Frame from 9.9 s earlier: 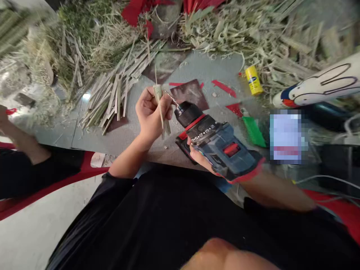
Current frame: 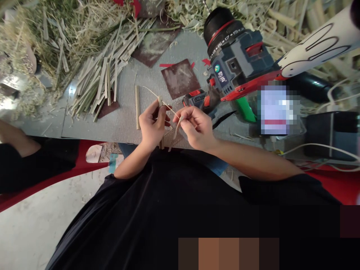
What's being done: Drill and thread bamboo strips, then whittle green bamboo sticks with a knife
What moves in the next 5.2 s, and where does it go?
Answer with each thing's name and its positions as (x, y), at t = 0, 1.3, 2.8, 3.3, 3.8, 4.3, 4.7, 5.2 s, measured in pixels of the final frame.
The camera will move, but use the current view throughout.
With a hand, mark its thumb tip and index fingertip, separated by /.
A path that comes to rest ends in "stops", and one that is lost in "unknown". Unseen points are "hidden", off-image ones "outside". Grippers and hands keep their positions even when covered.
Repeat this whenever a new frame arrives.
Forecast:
bundle of short bamboo strips: (161, 119) (165, 119) (167, 120) (170, 121) (174, 113) (161, 114) (109, 129) (106, 131)
thin bamboo skewer: (159, 99) (163, 102) (163, 100) (168, 104) (167, 102) (159, 107) (157, 102) (154, 96)
left hand: (166, 104)/(169, 106) (167, 103)/(170, 106) (169, 109)/(172, 100) (173, 112)/(179, 108) (174, 119)/(179, 102) (162, 118)/(168, 106) (98, 115)/(113, 117) (92, 115)/(109, 116)
right hand: (180, 119)/(182, 123) (178, 118)/(180, 121) (180, 114)/(181, 118) (179, 114)/(180, 116) (179, 118)/(182, 116) (179, 121)/(180, 121) (153, 122)/(147, 122) (143, 118)/(142, 122)

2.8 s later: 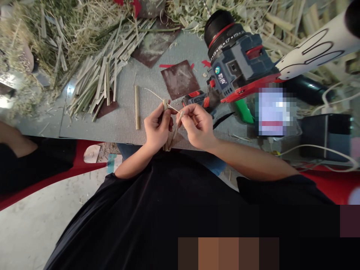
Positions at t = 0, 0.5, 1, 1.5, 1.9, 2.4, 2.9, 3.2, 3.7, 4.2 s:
bundle of short bamboo strips: (167, 120) (170, 121) (174, 113) (161, 114) (108, 129) (106, 131) (150, 92) (159, 95) (160, 98) (160, 98)
thin bamboo skewer: (163, 100) (168, 104) (167, 102) (159, 107) (157, 102) (154, 96) (151, 89) (161, 103) (162, 101) (160, 91)
flat bamboo strip: (137, 107) (137, 107) (137, 107) (137, 107) (137, 107) (140, 107) (163, 115) (166, 99) stops
left hand: (169, 109)/(173, 100) (173, 113)/(179, 108) (174, 120)/(179, 103) (162, 118)/(168, 106) (97, 114)/(113, 116) (92, 114)/(109, 116) (146, 87)/(160, 88) (159, 92)/(168, 95) (155, 100)/(168, 92) (162, 107)/(169, 92)
right hand: (180, 115)/(181, 119) (179, 115)/(180, 117) (179, 119)/(183, 116) (179, 121)/(180, 121) (153, 122)/(146, 122) (142, 118)/(142, 122) (164, 105)/(168, 105) (166, 97)/(167, 101) (162, 101)/(165, 102) (165, 101)/(166, 100)

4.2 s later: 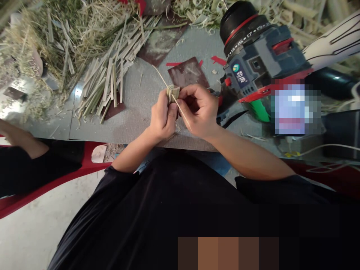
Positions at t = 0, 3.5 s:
bundle of short bamboo strips: (170, 99) (154, 69)
thin bamboo skewer: (170, 92) (155, 65)
flat bamboo strip: (175, 97) (162, 64)
left hand: (173, 109)/(179, 92) (161, 70)/(161, 69)

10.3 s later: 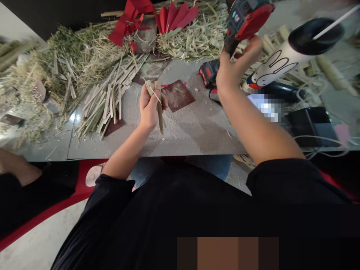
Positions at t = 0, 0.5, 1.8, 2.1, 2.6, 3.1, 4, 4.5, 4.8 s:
cordless drill: (232, 39) (218, 65) stops
bundle of short bamboo strips: (153, 99) (171, 108) (158, 105) (161, 108) stops
thin bamboo skewer: (153, 92) (173, 102) (165, 96) (169, 99) (165, 100) (164, 101) (165, 104) stops
flat bamboo strip: (159, 105) (177, 104) (198, 104) (196, 106) (196, 109) (196, 108) (194, 109) stops
left hand: (156, 86)/(156, 93) (178, 98)/(173, 102) (162, 85)/(164, 98) (166, 91)/(168, 99) (168, 92)/(168, 103) (168, 96)/(168, 103) (170, 98)/(170, 105) (173, 99)/(168, 109) (173, 99)/(171, 108)
right hand: (198, 52)/(196, 57) (176, 96)/(178, 102) (199, 96)/(202, 97) (197, 100)/(200, 100) (197, 98)/(197, 98) (197, 98)/(197, 97) (196, 100)/(196, 96) (192, 100)/(196, 98) (193, 101)/(194, 101)

